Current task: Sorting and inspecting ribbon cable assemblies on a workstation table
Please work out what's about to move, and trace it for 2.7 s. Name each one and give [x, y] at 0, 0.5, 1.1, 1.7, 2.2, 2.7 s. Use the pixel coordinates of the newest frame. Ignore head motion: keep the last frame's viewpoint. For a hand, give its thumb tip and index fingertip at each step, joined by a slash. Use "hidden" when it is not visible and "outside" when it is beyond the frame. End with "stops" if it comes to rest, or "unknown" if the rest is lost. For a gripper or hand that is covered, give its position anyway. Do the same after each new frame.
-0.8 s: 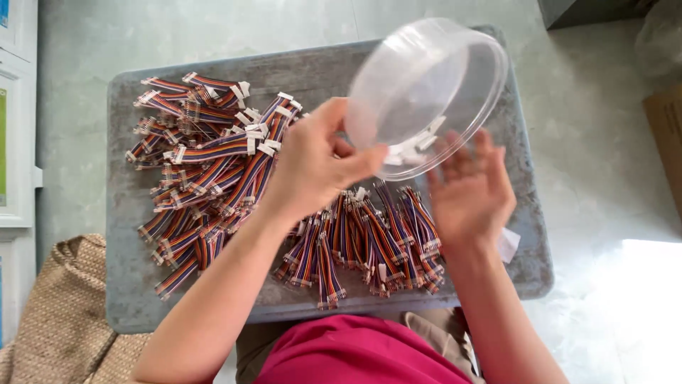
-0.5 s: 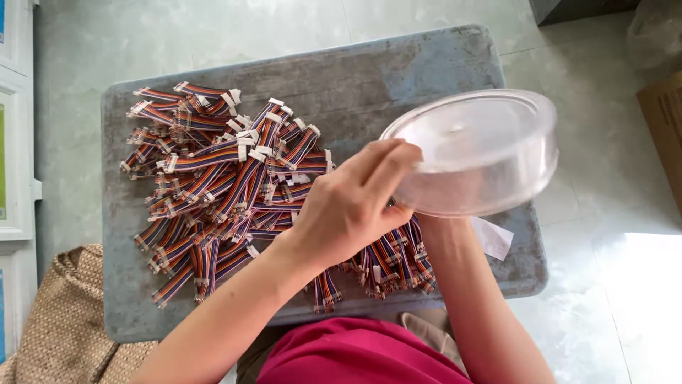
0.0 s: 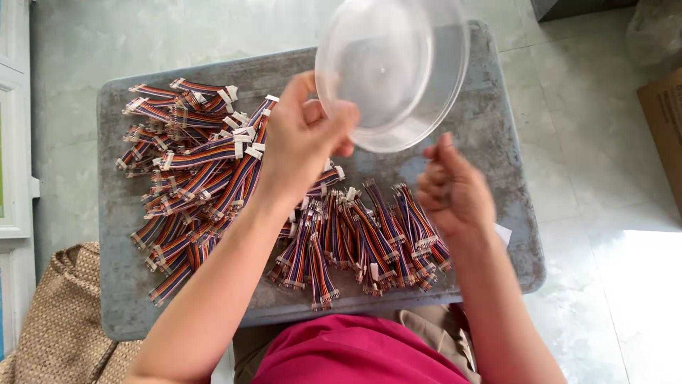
clear round plastic container: [391, 69] [437, 78] [428, 84] stops
multicolored ribbon cable: hidden hidden [395, 225] [370, 204] [357, 211] [348, 257]
left hand: [357, 115]/[341, 87] [404, 100]/[398, 109] [391, 194]/[394, 188] [376, 229]/[391, 196] [361, 208]/[373, 204] [376, 231]/[377, 257]
right hand: [448, 136]/[431, 156] [441, 171]/[447, 171] [504, 174]/[486, 186] [392, 234]/[384, 240] [371, 245]/[369, 263] [359, 221]/[354, 212]

